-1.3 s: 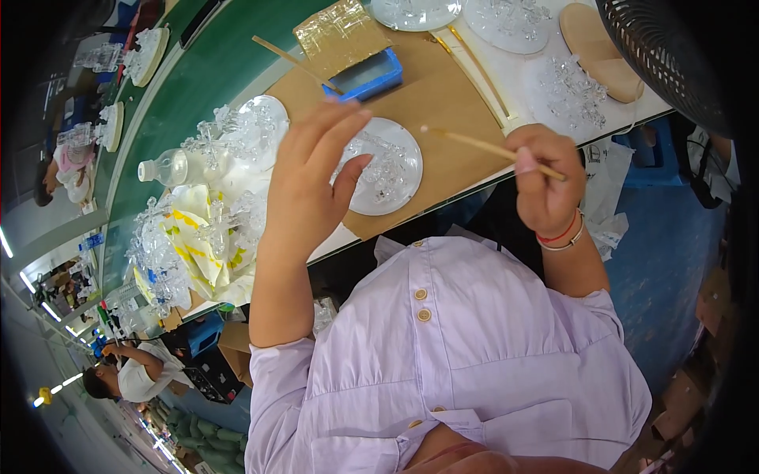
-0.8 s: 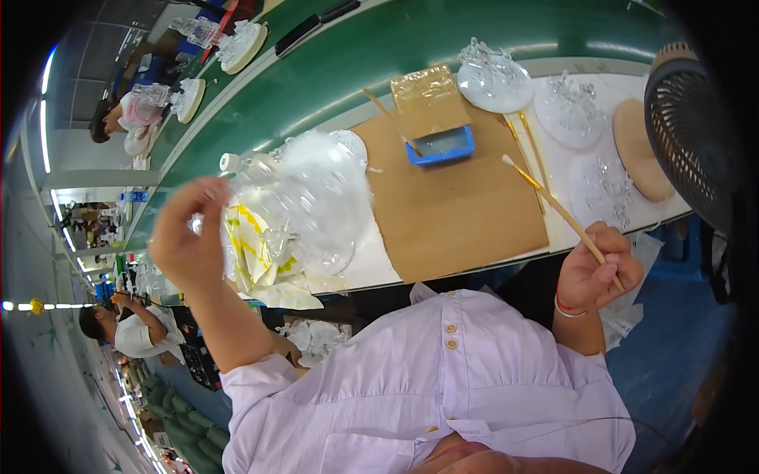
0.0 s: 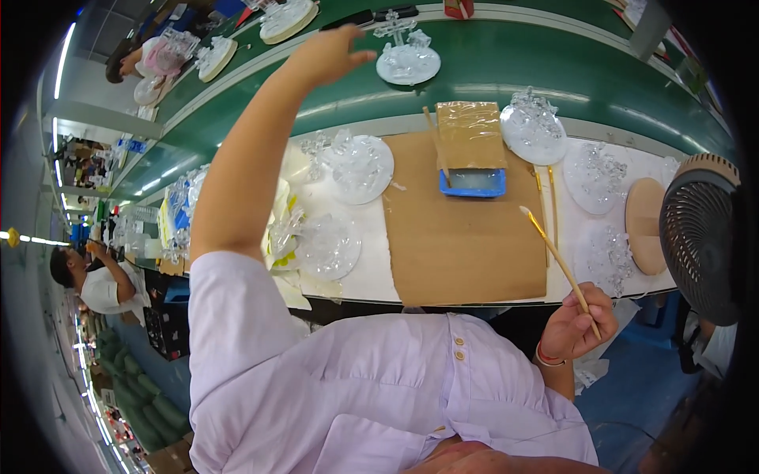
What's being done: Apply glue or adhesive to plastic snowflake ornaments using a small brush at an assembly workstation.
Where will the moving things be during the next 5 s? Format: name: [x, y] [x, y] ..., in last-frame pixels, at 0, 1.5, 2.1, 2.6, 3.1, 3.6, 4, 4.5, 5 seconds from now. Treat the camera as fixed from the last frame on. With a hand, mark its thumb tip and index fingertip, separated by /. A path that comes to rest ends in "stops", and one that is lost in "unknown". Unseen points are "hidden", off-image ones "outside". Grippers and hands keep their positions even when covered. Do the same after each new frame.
wooden-handled glue brush: [560, 267] [507, 184] [508, 181] [538, 282] [480, 305] [469, 300] [457, 287] [463, 275] [467, 261]
clear plastic ornament on round white base: [355, 166] [430, 242] [437, 241] stops
left hand: [368, 58]/[357, 33] [403, 229]/[398, 214] [409, 224]/[406, 214] [410, 224]/[405, 214] [405, 225]/[401, 212] [404, 223]/[398, 211] [405, 224]/[401, 211] [409, 223]/[405, 212] [416, 222]/[414, 214]
right hand: [587, 319]/[576, 307] [516, 182]/[520, 176] [518, 176]/[526, 174] [575, 303]/[576, 298] [486, 319]/[497, 320] [475, 318]/[486, 321] [462, 312]/[470, 317] [470, 283]/[474, 283] [476, 255]/[478, 253]

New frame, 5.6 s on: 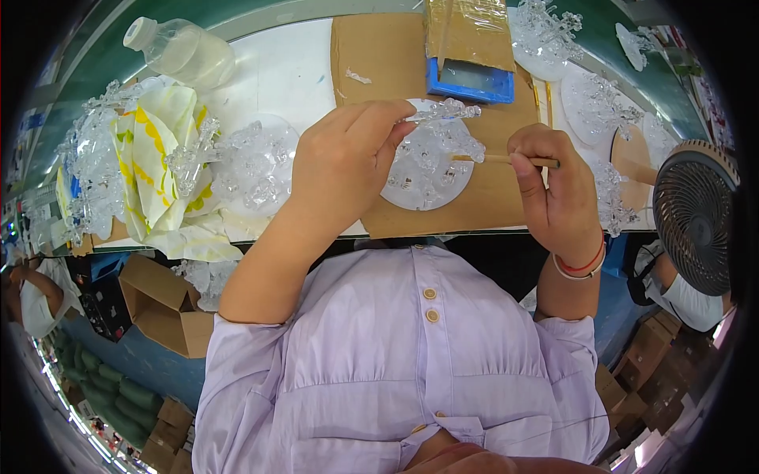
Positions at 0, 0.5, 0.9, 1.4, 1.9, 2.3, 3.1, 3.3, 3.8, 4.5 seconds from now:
wooden-handled glue brush: [503, 159] [528, 145] [535, 150] [495, 176] [535, 193] [554, 110] [540, 98] [551, 106] [550, 219] [497, 200]
left hand: [406, 125]/[406, 113] [400, 124]/[399, 113] [395, 125]/[393, 112] [399, 126]/[397, 112] [393, 134]/[391, 122] [381, 134]/[378, 118] [377, 136]/[371, 120] stops
right hand: [518, 153]/[525, 150] [550, 135]/[546, 136] [552, 146]/[552, 146] [516, 182]/[527, 182] [577, 207]/[577, 207] [590, 118]/[594, 122] [571, 101]/[574, 102] [589, 114]/[590, 117] [599, 264]/[599, 249] [520, 211]/[522, 222]

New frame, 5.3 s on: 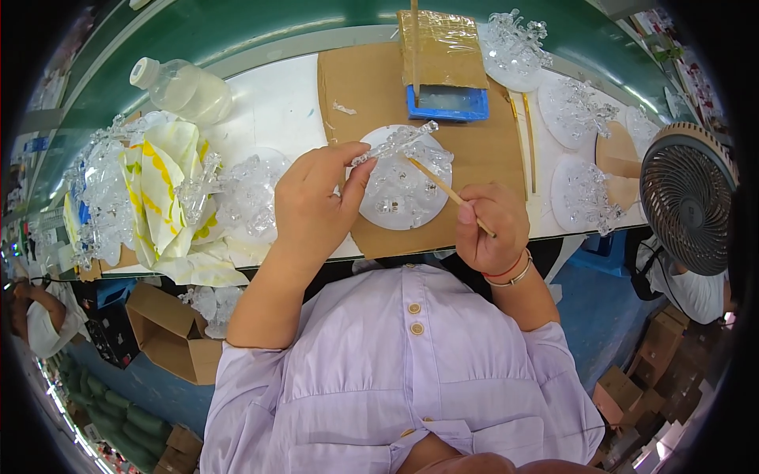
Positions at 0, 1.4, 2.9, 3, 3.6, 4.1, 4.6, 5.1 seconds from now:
wooden-handled glue brush: [449, 194] [416, 219] [448, 198] [462, 196] [480, 221] [464, 215] [468, 162] [449, 131]
left hand: [368, 163]/[361, 151] [375, 157]/[366, 143] [379, 163]/[371, 151] [377, 161]/[369, 151] [352, 185]/[343, 175] [349, 182]/[342, 168] [351, 177]/[344, 165] [347, 172]/[339, 158]
right hand: [460, 203]/[473, 202] [425, 221]/[433, 228] [457, 189]/[466, 190] [473, 187]/[484, 188] [493, 221]/[505, 223] [470, 220]/[484, 221] [457, 148]/[475, 155] [441, 130]/[459, 137]

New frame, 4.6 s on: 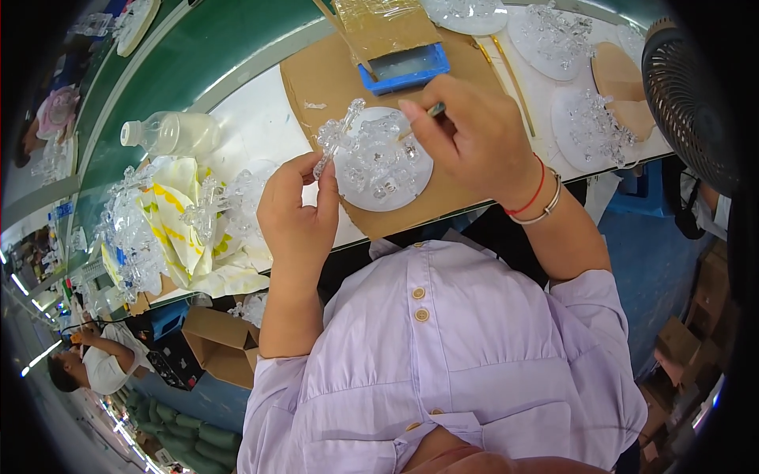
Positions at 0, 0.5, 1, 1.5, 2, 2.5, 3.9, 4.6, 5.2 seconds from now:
wooden-handled glue brush: [422, 121] [393, 96] [436, 105] [461, 111] [466, 109] [477, 140] [475, 184] stops
clear plastic ornament on round white base: [377, 158] [375, 158] [379, 154] [377, 154] [377, 154] [376, 154] [379, 154] [385, 161] [389, 168]
left hand: [330, 167]/[319, 158] [326, 163]/[314, 153] [326, 163]/[314, 153] [320, 165]/[307, 156] [319, 166]/[305, 155] [319, 165]/[305, 154] [324, 163]/[310, 152] [324, 153]/[325, 121] [334, 182]/[317, 158]
right hand: [405, 111]/[426, 111] [386, 99]/[406, 98] [428, 90]/[448, 89] [461, 100]/[478, 97] [467, 97]/[482, 96] [479, 130]/[495, 133] [481, 181]/[493, 185] stops

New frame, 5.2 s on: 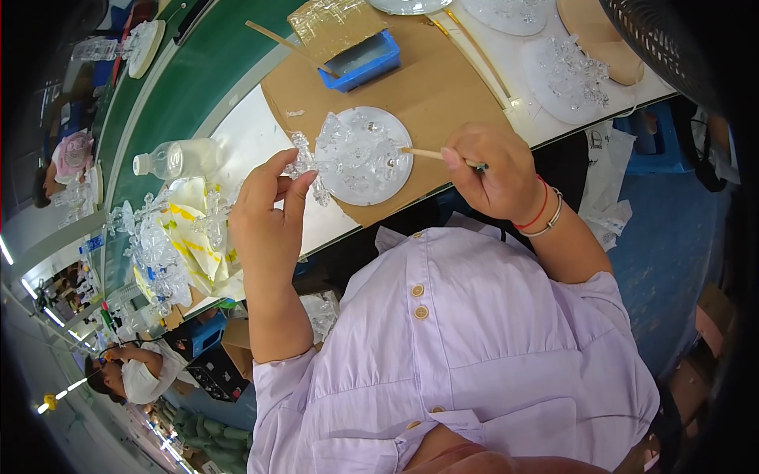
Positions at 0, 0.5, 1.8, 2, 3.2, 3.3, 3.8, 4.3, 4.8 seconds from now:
wooden-handled glue brush: [439, 156] [441, 150] [443, 190] [446, 186] [455, 180] [456, 174] [470, 68] [387, 31] [444, 37]
clear plastic ornament on round white base: [359, 155] [359, 155] [370, 160] [370, 162] [370, 171] [370, 171] [358, 161] [353, 148] [355, 150]
left hand: [311, 176]/[292, 158] [317, 177]/[298, 150] [348, 196]/[319, 183] [353, 202]/[323, 189] [366, 212]/[343, 205] [367, 212]/[344, 204] [359, 198]/[333, 194] [360, 180]/[336, 175] [138, 108]/[126, 99]
right hand: [446, 152]/[456, 153] [451, 140]/[464, 142] [454, 195]/[465, 198] [453, 189]/[465, 194] [462, 172]/[475, 175] [463, 172]/[475, 174] [512, 66]/[511, 63] [384, 26]/[396, 15] [490, 24]/[494, 26]

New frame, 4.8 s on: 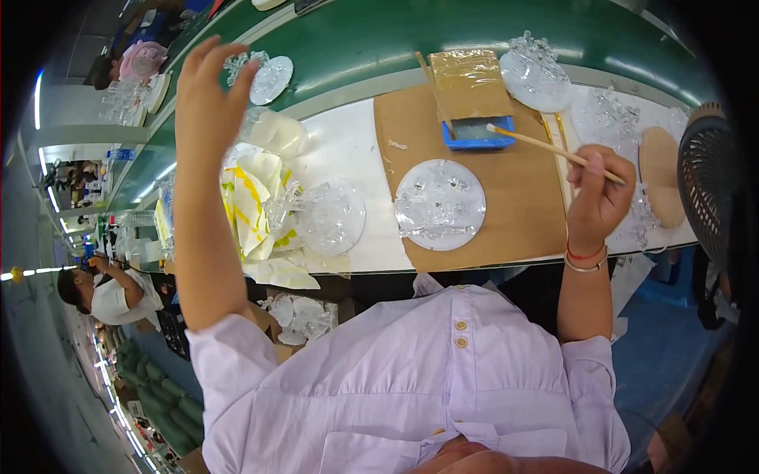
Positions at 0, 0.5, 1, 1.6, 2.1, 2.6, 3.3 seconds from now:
wooden-handled glue brush: [555, 150] [550, 227] [522, 222] [522, 218] [516, 223] [507, 249] [509, 244]
clear plastic ornament on round white base: [264, 78] [278, 67] [298, 59] [295, 51] [341, 130] [337, 146] [344, 145]
left hand: [250, 63]/[241, 47] [234, 63]/[232, 53] [250, 53]/[256, 46] [242, 40]/[247, 34] [290, 116]/[282, 111] [288, 147]/[277, 133] [406, 238]/[424, 211]
right hand: [593, 158]/[594, 160] [587, 235]/[587, 232] [541, 225]/[543, 223] [532, 220]/[538, 219] [527, 222]/[533, 224] [514, 247]/[519, 250] [523, 240]/[528, 243]

